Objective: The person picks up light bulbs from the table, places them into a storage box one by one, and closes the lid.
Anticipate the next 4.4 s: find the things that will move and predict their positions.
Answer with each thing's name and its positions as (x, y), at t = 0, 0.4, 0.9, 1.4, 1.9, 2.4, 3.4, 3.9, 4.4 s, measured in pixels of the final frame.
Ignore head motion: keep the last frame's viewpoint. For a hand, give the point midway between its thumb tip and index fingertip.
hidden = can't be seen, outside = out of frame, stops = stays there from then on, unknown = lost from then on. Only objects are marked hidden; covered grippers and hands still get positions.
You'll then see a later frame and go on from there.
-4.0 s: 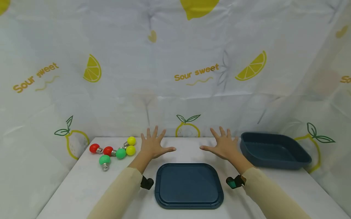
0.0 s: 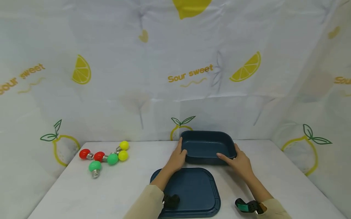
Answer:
dark blue storage box: (207, 147) (192, 147) (180, 147) stops
yellow light bulb: (123, 156) (123, 156) (123, 156) (123, 156) (123, 156) (123, 156) (130, 152) (134, 151) (136, 150)
left hand: (187, 144) (172, 144) (160, 145) (160, 146) (160, 144) (161, 144) (138, 145) (141, 147) (143, 149)
right hand: (232, 150) (216, 148) (209, 147) stops

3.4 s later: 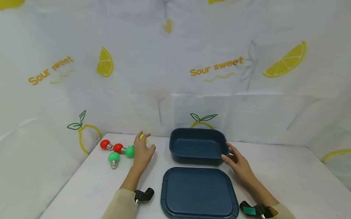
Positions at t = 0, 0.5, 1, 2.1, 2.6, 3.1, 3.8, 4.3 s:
yellow light bulb: (147, 148) (150, 146) (153, 146) (164, 139) (169, 140) (171, 141) stops
left hand: (155, 141) (158, 143) (160, 145) (170, 137) (175, 138) (177, 140) (179, 142) (179, 142)

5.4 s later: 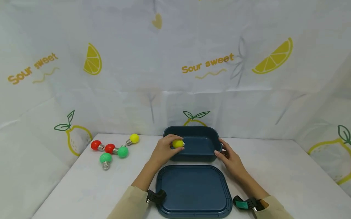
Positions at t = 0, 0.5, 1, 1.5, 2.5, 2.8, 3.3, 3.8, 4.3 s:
yellow light bulb: (178, 144) (185, 139) (185, 141) (185, 142) (186, 144) (186, 145) (187, 146) (191, 151) (191, 151)
left hand: (187, 144) (195, 140) (194, 143) (194, 143) (192, 145) (193, 146) (194, 146) (193, 136) (173, 128)

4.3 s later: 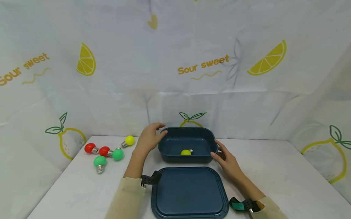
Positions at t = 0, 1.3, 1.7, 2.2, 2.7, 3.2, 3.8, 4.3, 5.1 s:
yellow light bulb: (129, 141) (129, 138) (131, 140) (132, 140) (135, 135) (142, 131) (154, 131) (165, 134) (176, 138)
left hand: (170, 129) (139, 136) (137, 140) (138, 139) (141, 134) (149, 130) (161, 131) (173, 133) (184, 138)

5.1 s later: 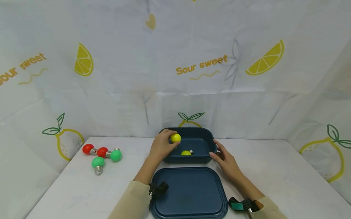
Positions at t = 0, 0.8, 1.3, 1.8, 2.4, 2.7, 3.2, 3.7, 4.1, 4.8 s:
yellow light bulb: (175, 139) (176, 143) (177, 142) (178, 142) (187, 142) stops
left hand: (182, 138) (184, 144) (184, 144) (183, 143) (183, 142) (179, 139) (169, 135) (133, 140) (121, 143) (124, 155)

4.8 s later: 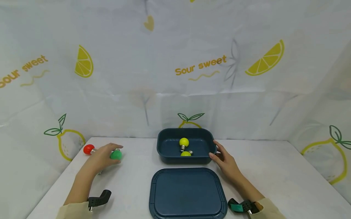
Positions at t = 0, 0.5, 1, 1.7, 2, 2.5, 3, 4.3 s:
green light bulb: (116, 155) (119, 156) (129, 156) (133, 157) (135, 155) (136, 151) (138, 149) (153, 142)
left hand: (124, 156) (125, 157) (137, 157) (141, 159) (143, 156) (145, 152) (147, 150) (163, 141)

